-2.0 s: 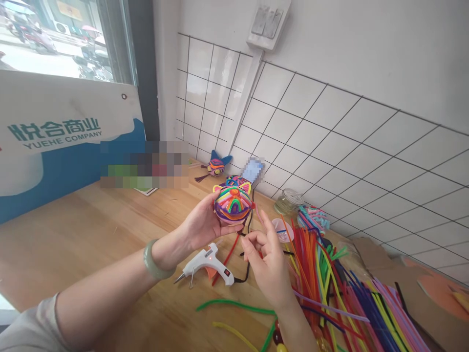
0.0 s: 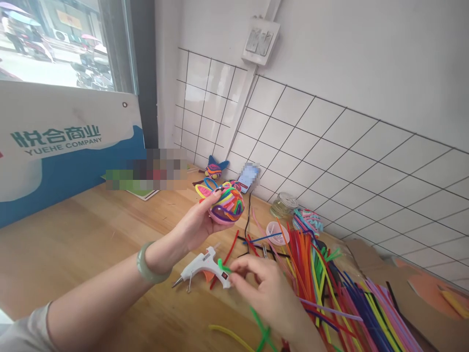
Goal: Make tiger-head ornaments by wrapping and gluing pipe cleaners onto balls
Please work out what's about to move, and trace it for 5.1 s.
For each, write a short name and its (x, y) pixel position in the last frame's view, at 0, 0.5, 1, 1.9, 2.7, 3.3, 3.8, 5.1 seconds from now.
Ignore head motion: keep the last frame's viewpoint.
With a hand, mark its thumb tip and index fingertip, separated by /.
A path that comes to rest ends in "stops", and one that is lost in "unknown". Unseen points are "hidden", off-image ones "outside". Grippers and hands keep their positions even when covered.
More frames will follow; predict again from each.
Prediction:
multicolored tiger-head ornament with yellow ears: (226, 203) (241, 225) (248, 226) stops
green pipe cleaner: (256, 317) (259, 251) (267, 252) (272, 255) (260, 244) (254, 241) (252, 239) (265, 264)
left hand: (222, 194)/(233, 196) (243, 217)/(250, 221) (248, 230)/(256, 226) (257, 247)/(260, 230) (255, 237)/(257, 225) (254, 238)/(255, 225) (253, 237)/(254, 228) (251, 232)/(255, 224)
right hand: (233, 275)/(226, 280) (253, 248)/(246, 246) (260, 248)/(255, 244) (262, 248)/(262, 245) (268, 249)/(262, 249) (265, 255)/(259, 248) (259, 256)/(252, 248) (260, 254)/(254, 252)

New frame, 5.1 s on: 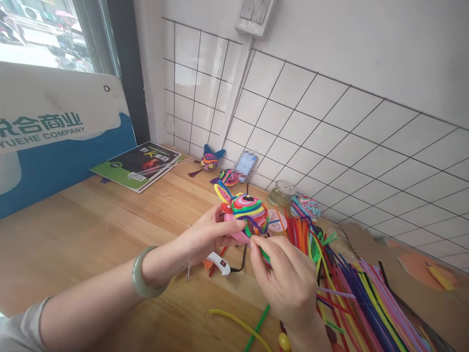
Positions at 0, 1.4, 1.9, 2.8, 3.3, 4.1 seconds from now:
green pipe cleaner: (263, 254) (258, 237) (256, 230) (256, 226) (254, 224) (249, 229)
left hand: (249, 221)/(252, 212) (245, 216)/(252, 220) (241, 210)/(256, 224) (237, 208)/(258, 219) (235, 205)/(258, 218) (230, 206)/(258, 221)
right hand: (258, 243)/(252, 241) (268, 243)/(265, 245) (267, 237)/(267, 243) (266, 232)/(267, 236) (267, 232)/(265, 236) (265, 236)/(267, 243)

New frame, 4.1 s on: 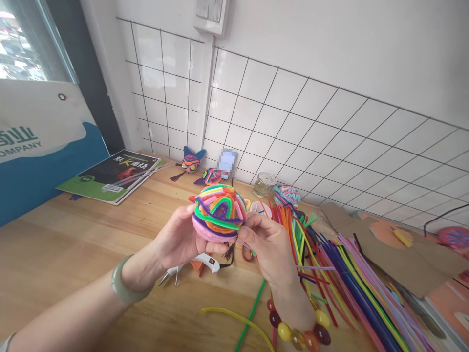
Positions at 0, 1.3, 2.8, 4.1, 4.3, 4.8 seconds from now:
multicolored tiger-head ornament with yellow ears: (218, 213) (224, 221) (219, 211) (214, 197) (215, 197) (220, 204)
green pipe cleaner: (224, 224) (227, 241) (244, 238) (240, 222) (238, 228) (225, 217)
left hand: (200, 204)/(231, 214) (205, 217)/(233, 220) (204, 223)/(224, 210) (211, 204)/(216, 196) (217, 206)/(214, 197) (224, 214)/(220, 203)
right hand: (237, 227)/(243, 234) (242, 238)/(244, 231) (238, 221)/(239, 221) (233, 225)/(234, 213) (226, 230)/(226, 221) (228, 229)/(221, 223)

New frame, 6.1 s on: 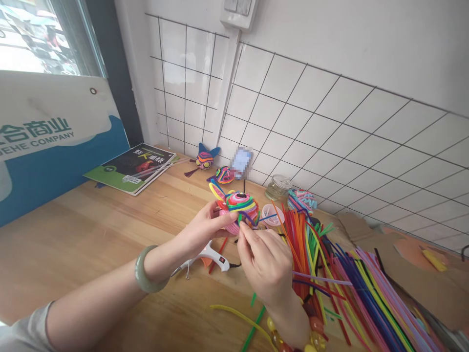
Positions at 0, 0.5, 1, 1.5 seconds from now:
multicolored tiger-head ornament with yellow ears: (240, 211) (241, 213) (228, 202) (217, 189)
green pipe cleaner: (241, 220) (240, 221) (244, 273) (220, 317)
white hot glue gun: (207, 253) (207, 253) (207, 253) (196, 253)
left hand: (241, 212)/(240, 208) (239, 212)/(241, 211) (227, 197)/(235, 196) (214, 183)/(224, 185)
right hand: (244, 233)/(238, 225) (244, 233)/(237, 230) (225, 259)/(218, 266) (214, 254)/(213, 262)

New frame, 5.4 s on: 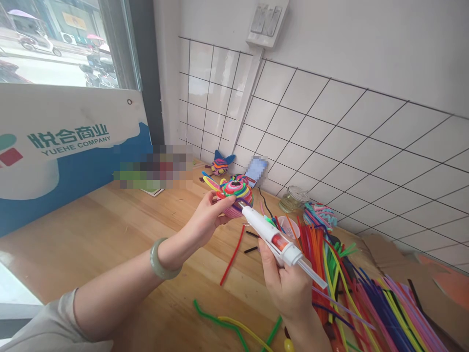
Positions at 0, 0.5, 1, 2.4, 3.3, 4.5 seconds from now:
multicolored tiger-head ornament with yellow ears: hidden (234, 194) (235, 194) (216, 178) (226, 185) (250, 213)
green pipe cleaner: (231, 328) (231, 328) (231, 328) (231, 328) hidden (278, 263)
white hot glue gun: (273, 238) (271, 237) (275, 237) (234, 239) (248, 255) (248, 255)
right hand: (262, 244)/(266, 228) (262, 244)/(265, 229) (263, 243)/(269, 224) (236, 239)/(240, 249) unknown

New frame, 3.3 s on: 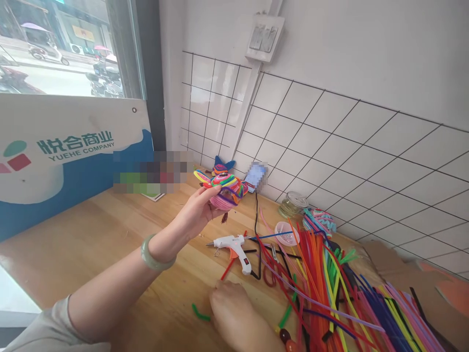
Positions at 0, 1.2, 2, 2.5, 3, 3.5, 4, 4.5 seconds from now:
multicolored tiger-head ornament with yellow ears: (226, 191) (249, 218) (253, 224) (253, 226) stops
green pipe cleaner: hidden (269, 263) (256, 235) (256, 235) (267, 269) stops
left hand: (221, 187)/(228, 186) (247, 215)/(252, 212) (252, 220)/(251, 218) (253, 222)/(250, 217) (255, 226)/(251, 218) (257, 227)/(254, 219) (259, 228)/(255, 221) (259, 229)/(254, 225)

